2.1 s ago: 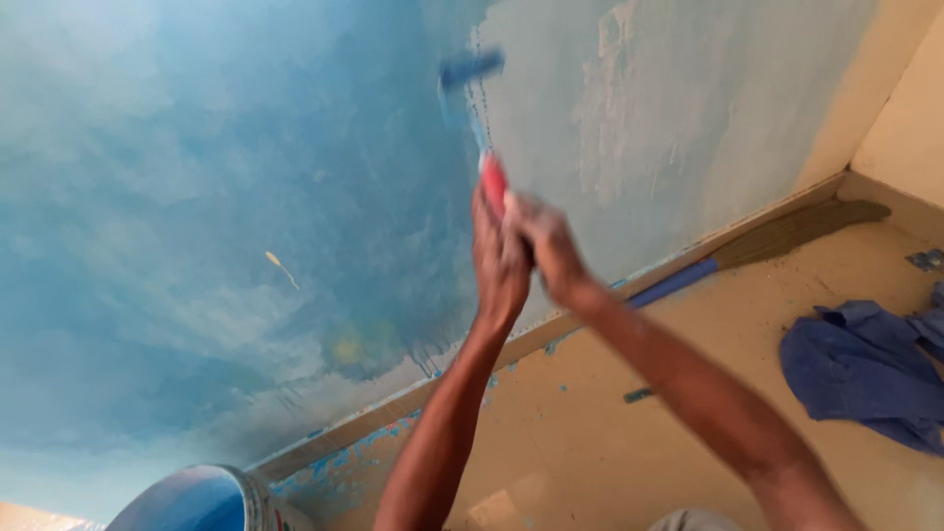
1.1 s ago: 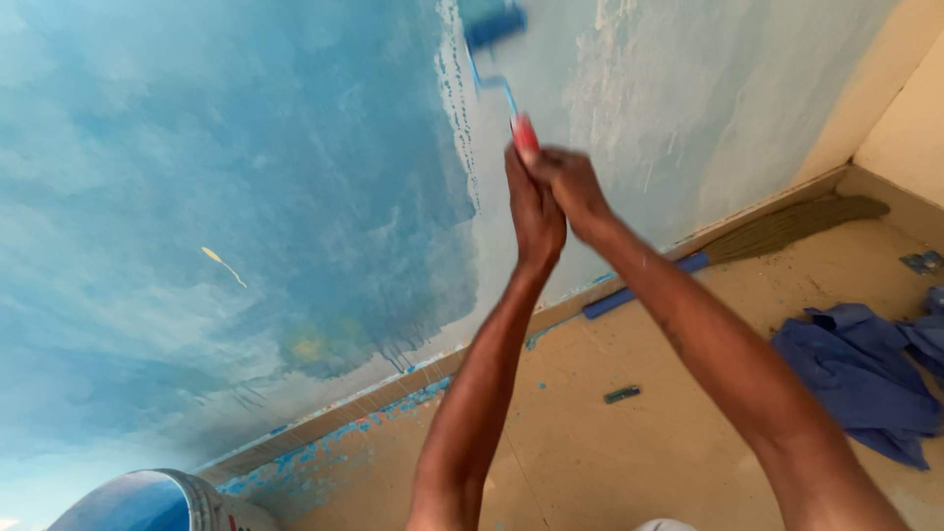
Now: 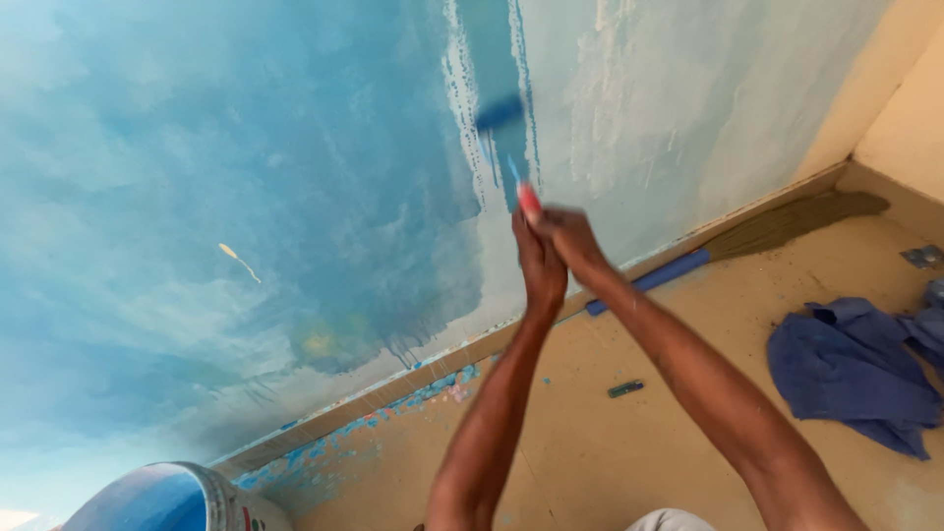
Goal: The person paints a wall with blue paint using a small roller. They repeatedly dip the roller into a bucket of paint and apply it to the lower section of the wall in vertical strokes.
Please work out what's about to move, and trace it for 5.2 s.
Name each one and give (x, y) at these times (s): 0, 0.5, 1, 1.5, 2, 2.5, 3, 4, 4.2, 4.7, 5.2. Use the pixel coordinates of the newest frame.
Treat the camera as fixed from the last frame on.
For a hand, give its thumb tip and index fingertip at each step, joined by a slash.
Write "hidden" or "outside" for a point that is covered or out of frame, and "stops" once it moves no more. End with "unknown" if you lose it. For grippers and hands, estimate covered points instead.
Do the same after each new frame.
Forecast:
small blue paint roller with red handle: (513, 165) (479, 125) (495, 212) (483, 180) (456, 76) (497, 297) (472, 213) (467, 303) (468, 333) (425, 229) (452, 325)
left hand: (549, 223)/(531, 197) (524, 187)/(498, 158) (529, 261)/(509, 233) (510, 235)/(496, 209) (490, 152)/(468, 120) (518, 333)/(509, 310) (495, 270)/(481, 242) (487, 339)/(477, 315) (487, 362)/(476, 340) (450, 286)/(434, 258) (465, 358)/(461, 337)
right hand: (532, 216)/(528, 222) (504, 171)/(514, 206) (509, 252)/(505, 258) (496, 225)/(493, 235) (473, 134)/(476, 161) (506, 327)/(503, 337) (486, 258)/(484, 275) (474, 333)/(482, 351) (477, 361)/(478, 372) (439, 274)/(438, 281) (457, 356)/(459, 363)

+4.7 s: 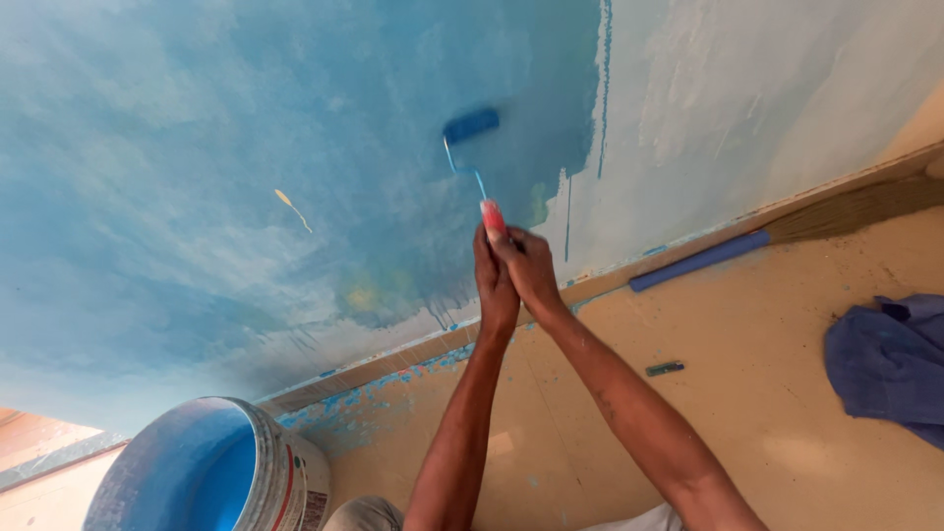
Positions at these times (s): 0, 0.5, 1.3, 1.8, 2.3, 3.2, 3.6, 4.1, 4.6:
small blue paint roller with red handle: (481, 183) (497, 287) (473, 286) (442, 254) (478, 279) (534, 249) (536, 251) (574, 220) (497, 299)
left hand: (503, 245)/(488, 214) (510, 321)/(505, 300) (495, 327)/(483, 303) (465, 301)/(452, 273) (473, 325)/(465, 294) (528, 302)/(518, 263) (532, 304)/(521, 264) (565, 270)/(557, 240) (498, 342)/(481, 315)
right hand: (493, 232)/(490, 239) (500, 318)/(501, 325) (485, 323)/(490, 324) (453, 293)/(455, 297) (475, 306)/(461, 305) (525, 279)/(506, 272) (523, 281)/(505, 276) (564, 251)/(543, 243) (495, 322)/(476, 324)

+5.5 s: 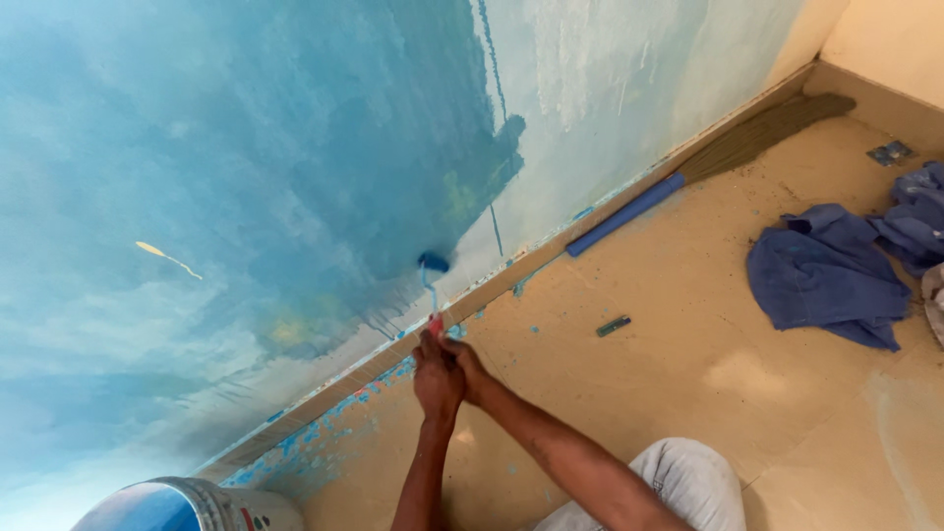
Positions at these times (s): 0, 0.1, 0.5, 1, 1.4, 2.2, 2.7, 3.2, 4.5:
small blue paint roller with red handle: (434, 299) (459, 270) (492, 232) (471, 271) (450, 291) (445, 303) (516, 218) (472, 272) (496, 257)
left hand: (447, 345)/(424, 321) (468, 316)/(449, 285) (505, 275)/(475, 253) (483, 313)/(452, 288) (464, 333)/(441, 305) (460, 346)/(440, 322) (526, 268)/(499, 244) (479, 320)/(458, 297) (502, 295)/(481, 270)
right hand: (434, 325)/(416, 333) (456, 297)/(441, 298) (487, 257)/(466, 262) (463, 289)/(446, 294) (439, 314)/(424, 323) (444, 321)/(429, 331) (511, 242)/(494, 252) (468, 298)/(450, 301) (486, 276)/(468, 280)

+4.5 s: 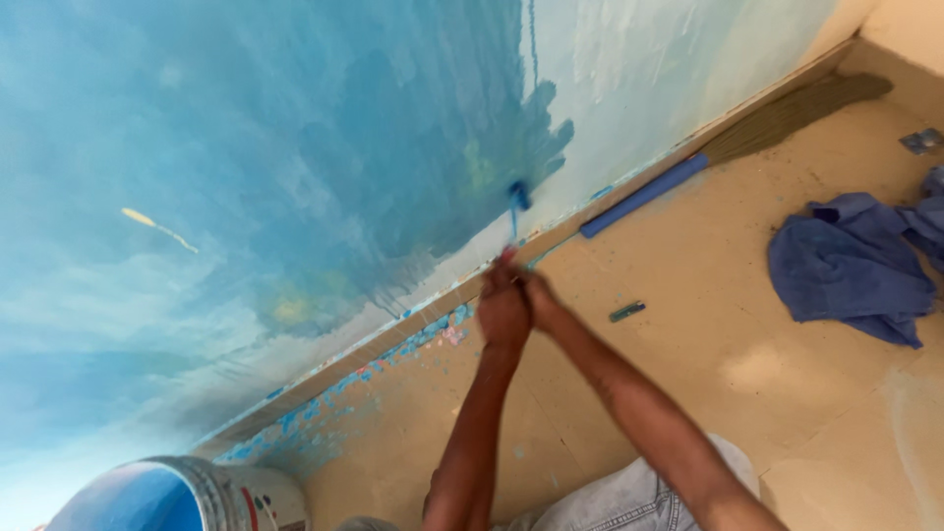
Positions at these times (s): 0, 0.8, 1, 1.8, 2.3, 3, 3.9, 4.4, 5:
small blue paint roller with red handle: (513, 233) (484, 262) (405, 325) (353, 361) (431, 296) (448, 272) (423, 280) (376, 316) (306, 360)
left hand: (518, 274)/(497, 247) (482, 301)/(467, 279) (413, 371)/(393, 347) (372, 402)/(349, 385) (437, 343)/(416, 318) (444, 319)/(429, 296) (422, 329)/(399, 301) (379, 363)/(357, 340) (320, 410)/(296, 388)
right hand: (501, 253)/(482, 257) (472, 280)/(451, 287) (394, 347)/(379, 353) (351, 384)/(339, 398) (426, 318)/(405, 330) (439, 297)/(418, 306) (414, 306)/(394, 316) (359, 339)/(345, 349) (303, 385)/(287, 404)

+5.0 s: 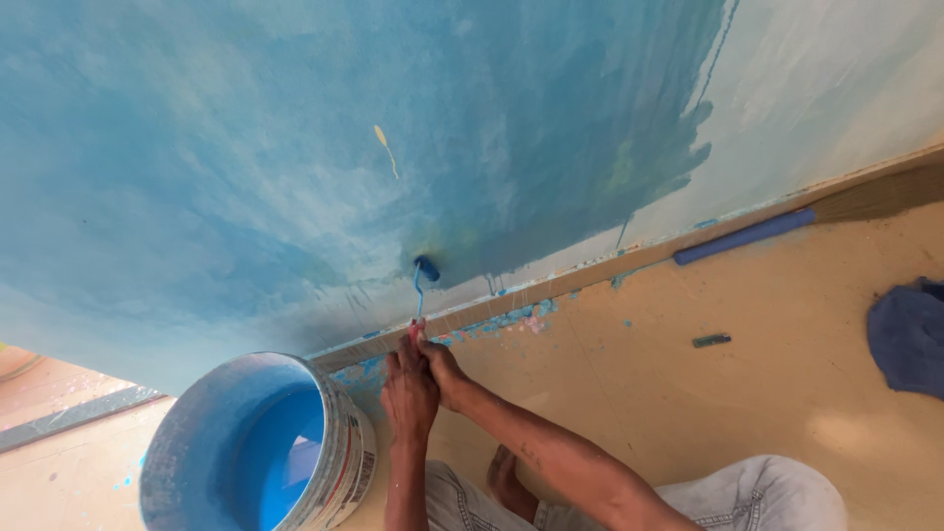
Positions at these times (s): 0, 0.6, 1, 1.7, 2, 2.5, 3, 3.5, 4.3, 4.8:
small blue paint roller with red handle: (420, 305) (476, 273) (509, 250) (485, 273) (528, 200) (511, 261) (507, 246) (476, 154) (469, 77) (479, 228)
left hand: (421, 354)/(406, 328) (463, 320)/(461, 296) (498, 300)/(486, 272) (483, 323)/(474, 296) (531, 265)/(518, 238) (532, 300)/(521, 281) (529, 290)/(517, 270) (516, 218)/(489, 193) (499, 155)/(480, 126) (499, 277)/(488, 255)
right hand: (415, 326)/(398, 339) (458, 294)/(440, 301) (493, 274)/(476, 275) (475, 294)/(464, 307) (522, 231)/(516, 252) (511, 282)/(516, 304) (508, 274)/(516, 292) (490, 199)/(498, 216) (474, 124)/(475, 143) (479, 251)/(471, 258)

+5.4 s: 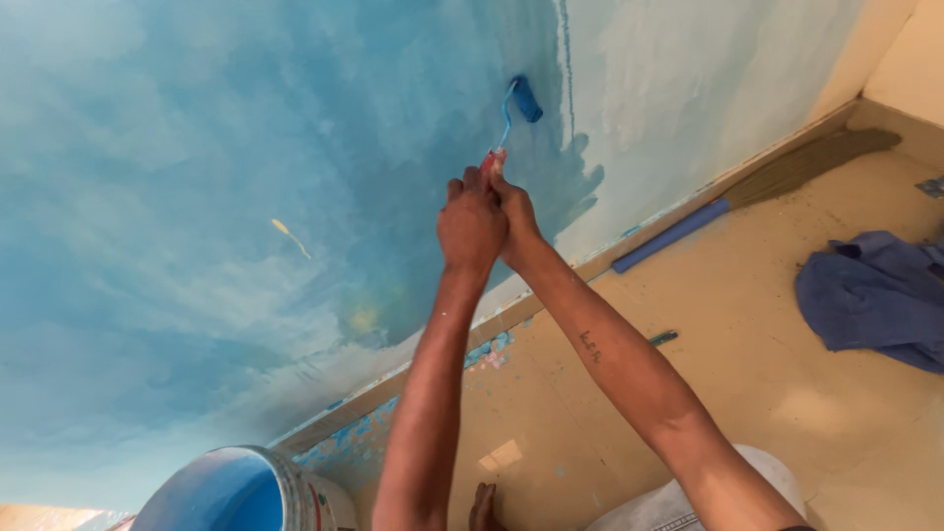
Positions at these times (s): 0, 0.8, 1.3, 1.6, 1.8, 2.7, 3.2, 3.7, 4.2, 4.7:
small blue paint roller with red handle: (506, 136) (480, 19) (526, 215) (528, 188) outside (553, 4) (549, 260) (531, 68) (515, 152) (489, 168)
left hand: (490, 199)/(480, 181) (529, 93)/(499, 59) (557, 259)/(541, 239) (555, 232)/(546, 214) (554, 87)/(549, 73) (577, 82)/(567, 64) (573, 289)/(565, 279) (576, 134)/(564, 118) (558, 194)/(554, 177) (529, 216)/(511, 196)
right hand: (495, 164)/(470, 180) (492, 64)/(513, 108) (531, 235)/(538, 268) (530, 205)/(537, 239) (536, 45)/(544, 96) (557, 46)/(562, 95) (548, 265)/(559, 302) (550, 111)/(565, 147) (532, 179)/(552, 200) (498, 193)/(504, 217)

